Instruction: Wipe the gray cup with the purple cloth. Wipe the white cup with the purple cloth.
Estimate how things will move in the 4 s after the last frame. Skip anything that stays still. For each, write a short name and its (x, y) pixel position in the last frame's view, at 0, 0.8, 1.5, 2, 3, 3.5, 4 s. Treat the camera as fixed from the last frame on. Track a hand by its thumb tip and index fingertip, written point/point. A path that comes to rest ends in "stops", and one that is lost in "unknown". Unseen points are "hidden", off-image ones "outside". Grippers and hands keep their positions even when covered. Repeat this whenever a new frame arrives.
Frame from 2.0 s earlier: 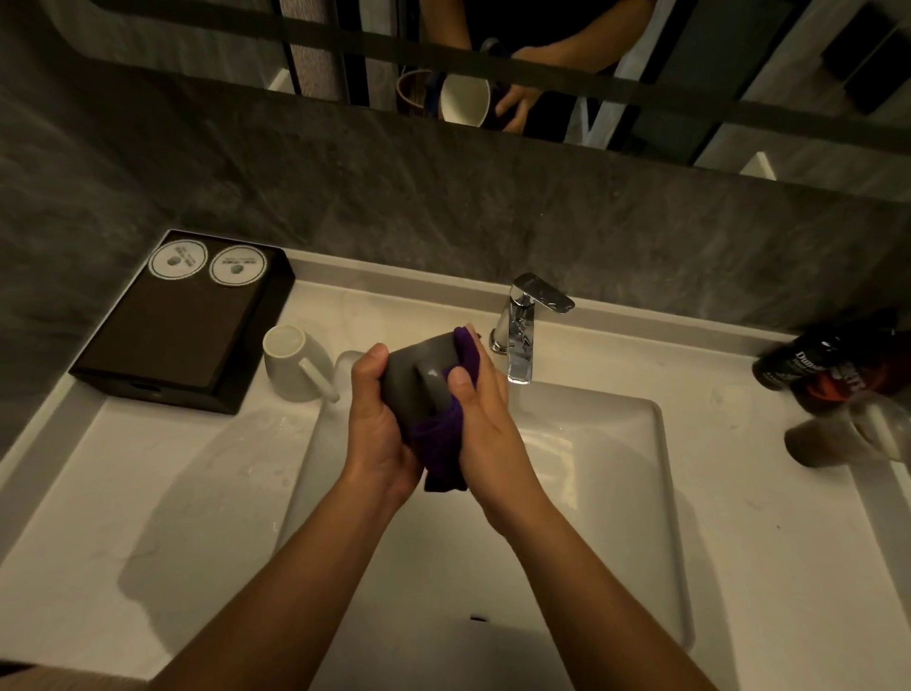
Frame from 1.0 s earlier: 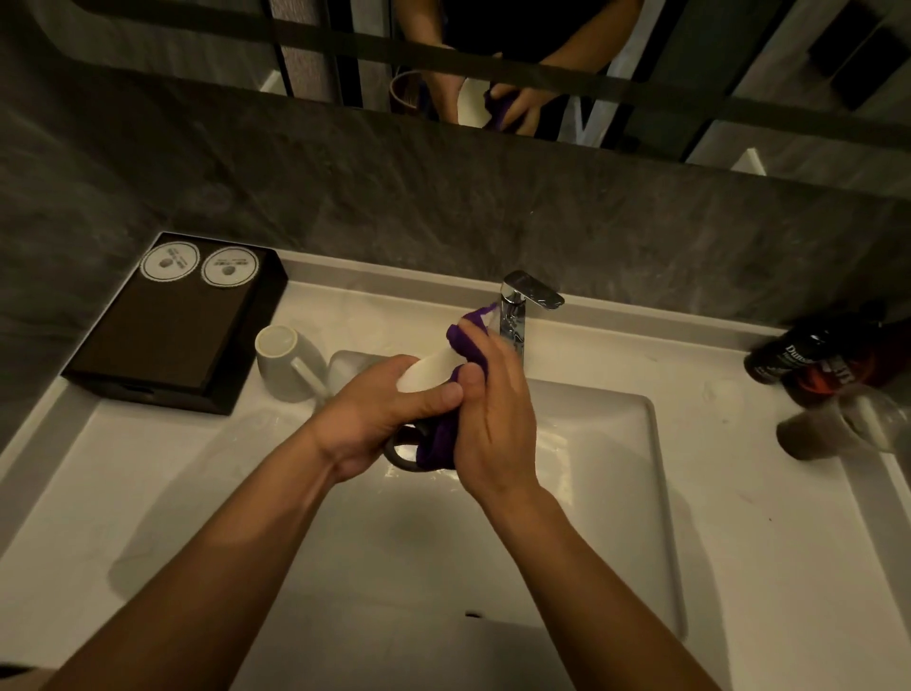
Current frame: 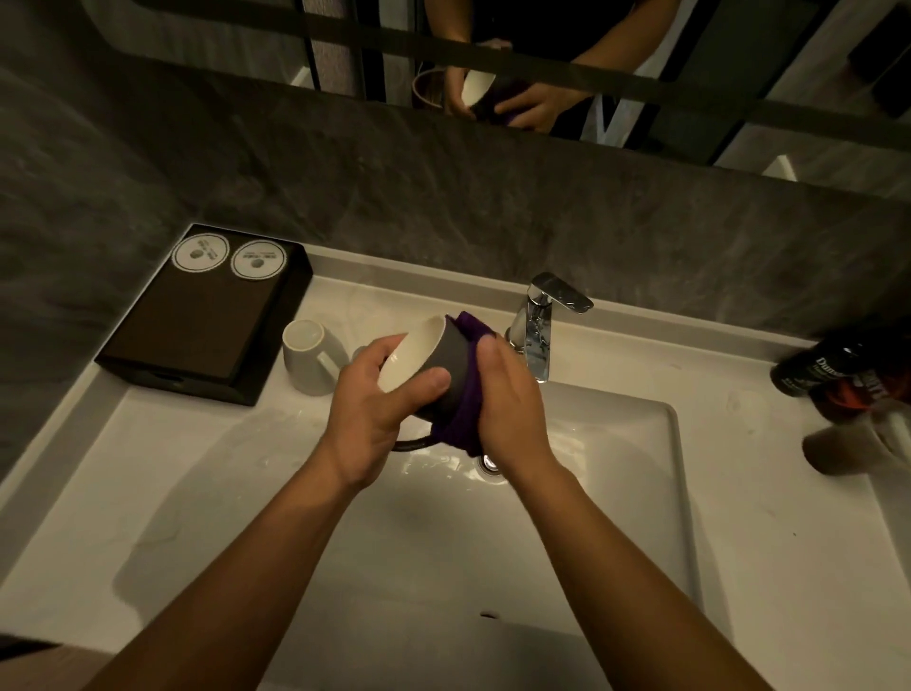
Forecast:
dark gray mug with white interior: (431, 373) (409, 300) (401, 296) stops
white mug: (313, 356) (313, 356) (313, 356) (316, 371) (322, 406) (361, 405) (376, 399)
purple cloth: (467, 389) (452, 378) (450, 364) (438, 378) (340, 370) (413, 383) (410, 403)
left hand: (440, 370)/(435, 340) (438, 287)/(380, 287) (430, 309)/(368, 282) (372, 324)/(325, 283) (331, 408)/(324, 377) (346, 420)/(333, 369) (334, 369)/(351, 374)
right hand: (480, 336)/(449, 340) (472, 348)/(451, 347) (452, 354)/(445, 351) (443, 368)/(433, 364) (343, 394)/(327, 365) (410, 364)/(416, 350) (410, 370)/(387, 397)

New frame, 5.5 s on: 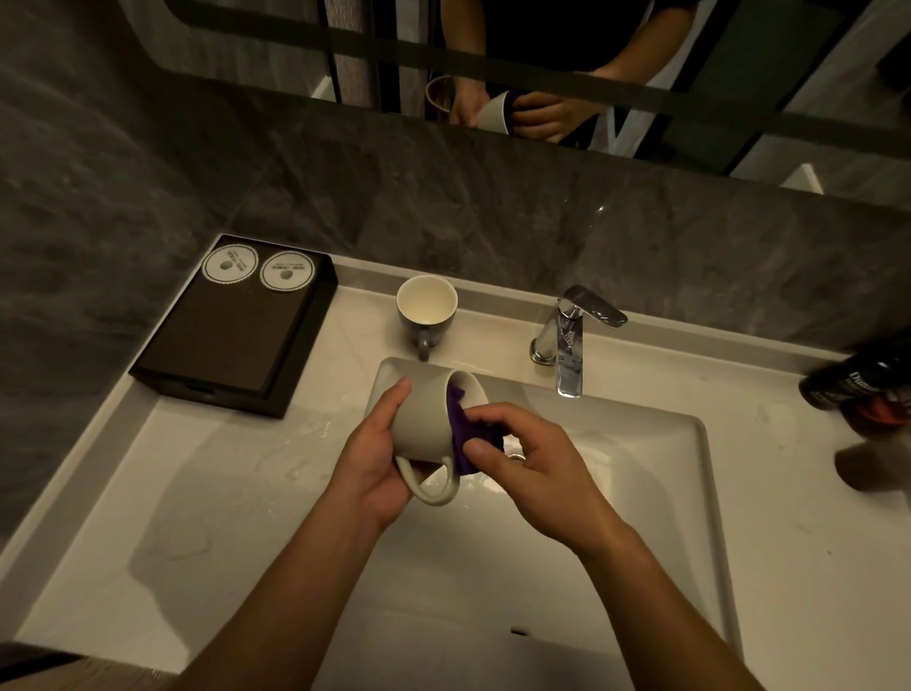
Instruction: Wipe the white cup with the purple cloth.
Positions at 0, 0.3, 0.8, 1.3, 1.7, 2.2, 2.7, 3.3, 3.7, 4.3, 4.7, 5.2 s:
white mug: (434, 417) (446, 418) (453, 414) (467, 420) (467, 422) (478, 429) (483, 428) (505, 415) (502, 421) (492, 420) (483, 425) (497, 421)
purple cloth: (473, 432) (478, 429) (501, 420) (508, 412) (506, 419) (517, 443) (535, 432) (548, 405) (541, 413) stops
left hand: (412, 383)/(430, 393) (429, 383)/(444, 396) (413, 366)/(444, 392) (437, 385)/(435, 378) (429, 381)/(433, 381) (438, 370)/(453, 391) (442, 361)/(483, 398) (473, 382)/(483, 373) (466, 375)/(477, 383) (456, 378)/(465, 386) (446, 365)/(483, 389) (434, 383)/(472, 380)
right hand: (468, 443)/(458, 420) (447, 442)/(468, 422) (472, 422)/(488, 407) (507, 399)/(490, 417) (507, 405)/(490, 422) (508, 435)/(499, 435) (528, 426)/(514, 427) (551, 387)/(535, 413) (548, 394)/(530, 417) (528, 402)/(515, 422) (528, 413)/(515, 421) (549, 398)/(523, 426)

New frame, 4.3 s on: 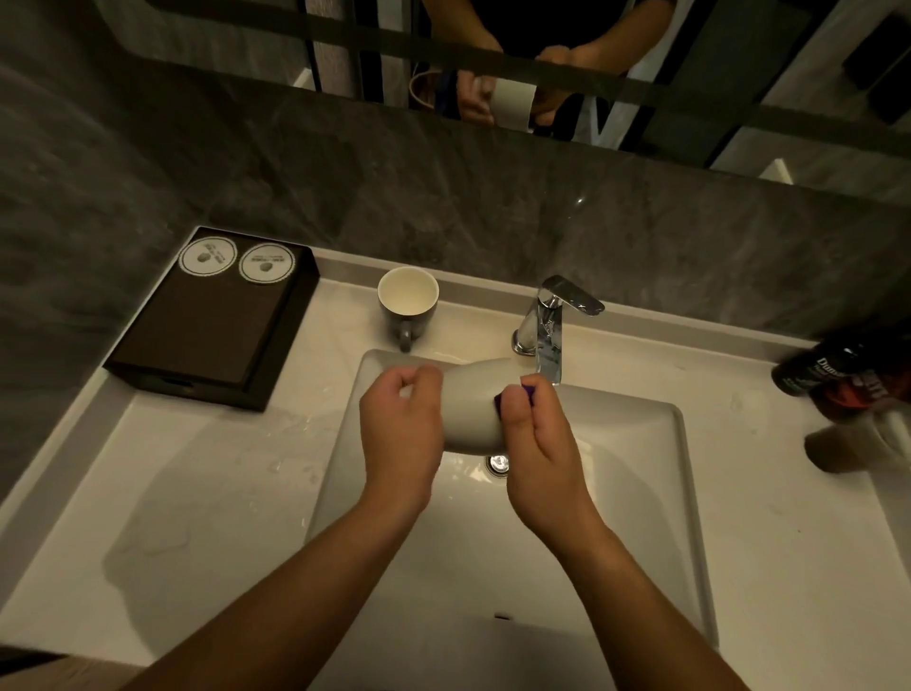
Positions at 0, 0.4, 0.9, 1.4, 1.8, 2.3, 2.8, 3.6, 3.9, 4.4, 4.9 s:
white mug: (471, 406) (462, 412) (474, 406) (477, 415) (490, 425) (471, 450) (447, 425) (442, 399) (439, 384) (455, 400) (448, 383)
purple cloth: (512, 399) (517, 403) (516, 399) (514, 412) (515, 402) (536, 387) (458, 372) (485, 382) stops
left hand: (434, 364)/(443, 372) (425, 352)/(462, 376) (411, 367)/(449, 366) (455, 360)/(464, 401) (517, 424)/(501, 383) (465, 387)/(478, 404) (426, 356)/(463, 351) (417, 350)/(446, 349) (411, 355)/(430, 351) (429, 351)/(436, 346) (401, 333)/(422, 327)
right hand: (504, 386)/(491, 406) (503, 396)/(492, 405) (523, 380)/(499, 409) (520, 395)/(506, 425) (514, 380)/(507, 414) (579, 331)/(551, 353) (503, 371)/(478, 393) (463, 402)/(476, 336) (463, 379)/(494, 318) (484, 348)/(492, 314) (505, 331)/(487, 312)

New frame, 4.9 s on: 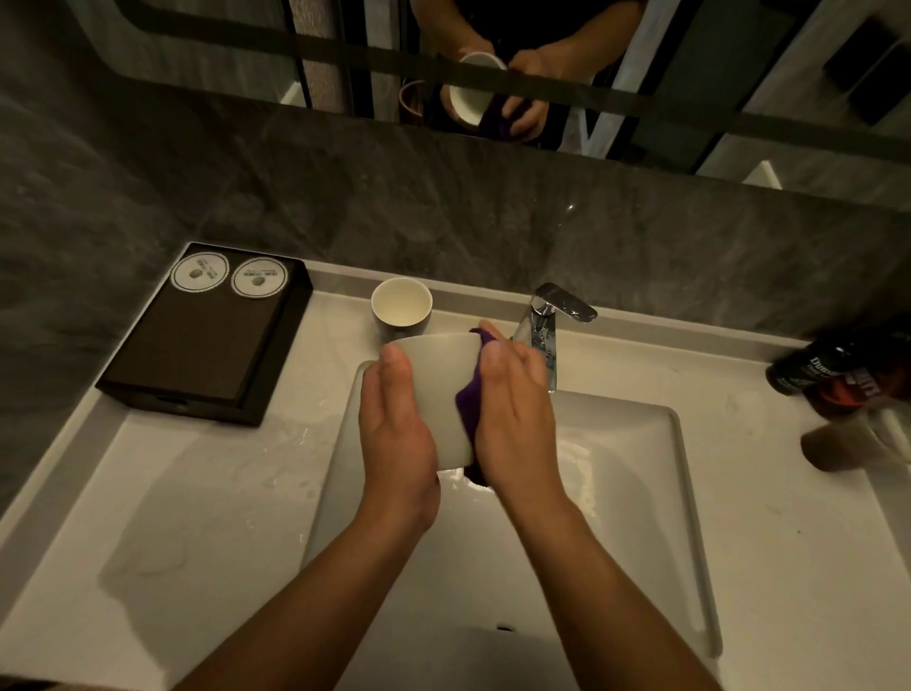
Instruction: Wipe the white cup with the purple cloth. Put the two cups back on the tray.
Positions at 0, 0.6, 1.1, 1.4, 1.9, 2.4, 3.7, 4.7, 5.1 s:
white mug: (441, 396) (456, 391) (453, 379) (445, 376) (457, 366) (463, 369) (372, 345) (320, 313) (326, 309)
purple cloth: (475, 399) (495, 391) (485, 396) (482, 398) (489, 381) (487, 388) (440, 402) (484, 332) (478, 329)
left hand: (392, 348)/(415, 340) (454, 335)/(452, 342) (428, 329)/(467, 334) (417, 326)/(466, 337) (436, 343)/(456, 340) (439, 311)/(459, 333) (388, 331)/(361, 342) (359, 321)/(295, 307) (364, 328)/(289, 307)
right hand: (497, 342)/(479, 323) (514, 363)/(523, 334) (476, 384)/(512, 329) (487, 369)/(496, 311) (506, 338)/(520, 289) (506, 336)/(508, 292) (448, 360)/(443, 337) (457, 341)/(475, 319) (455, 337)/(466, 314)

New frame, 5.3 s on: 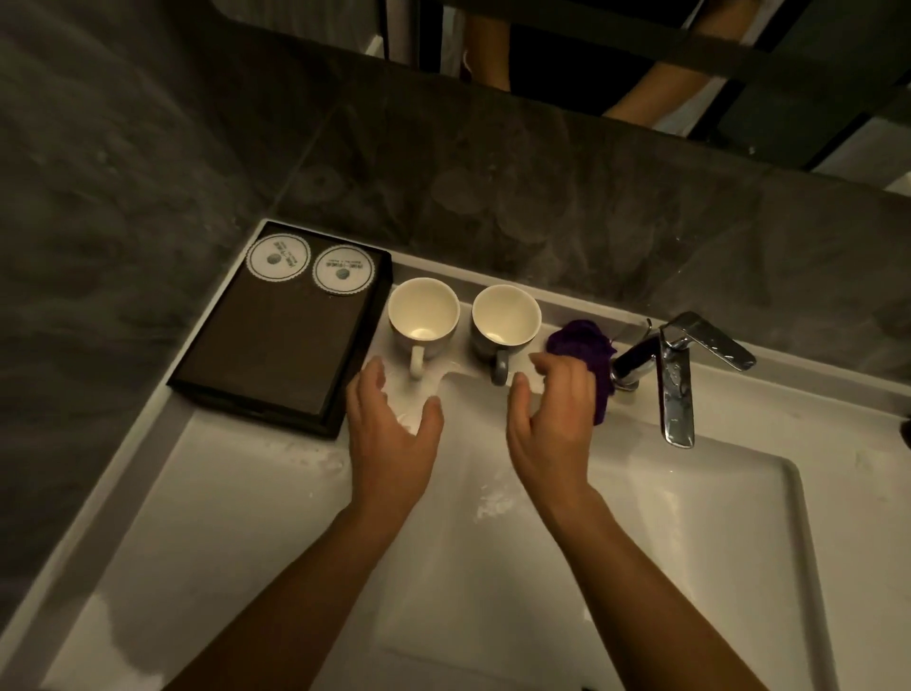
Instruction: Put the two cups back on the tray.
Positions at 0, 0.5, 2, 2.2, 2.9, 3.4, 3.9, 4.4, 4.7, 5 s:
dark gray mug with white interior: (504, 328) (504, 328) (504, 328) (504, 328) (504, 328) (504, 328) (500, 326) (467, 326) (399, 261) (344, 226)
white mug: (423, 322) (420, 324) (253, 222) stops
left hand: (434, 400)/(379, 359) (259, 475)/(205, 438) (257, 466)/(205, 425) stops
right hand: (523, 376)/(532, 361) (398, 366)/(414, 372) (279, 252)/(285, 258) (272, 250)/(279, 259) (237, 266)/(267, 263) (462, 365)/(489, 363) (494, 361)/(492, 373) (467, 359)/(466, 376) (401, 304)/(401, 326) (347, 261)/(355, 287)

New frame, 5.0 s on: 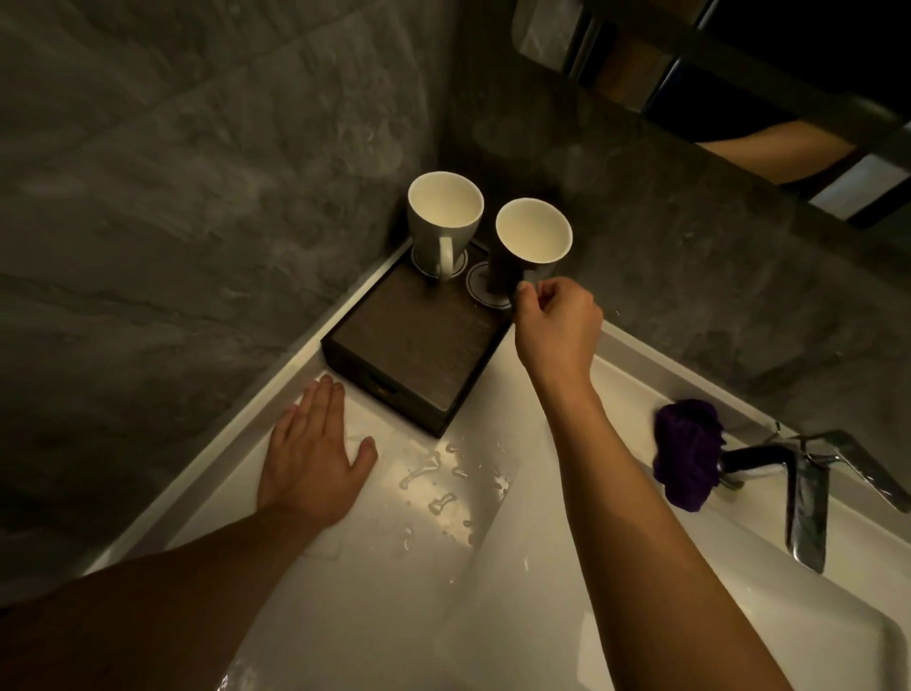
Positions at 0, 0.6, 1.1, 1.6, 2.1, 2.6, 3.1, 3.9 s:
right hand: (524, 280)/(521, 306) (509, 274)/(523, 286) (444, 265)/(445, 268) (420, 258)/(424, 266) (404, 252)/(414, 264) (519, 297)/(522, 292) (495, 293)/(493, 292) (483, 297)/(486, 300)

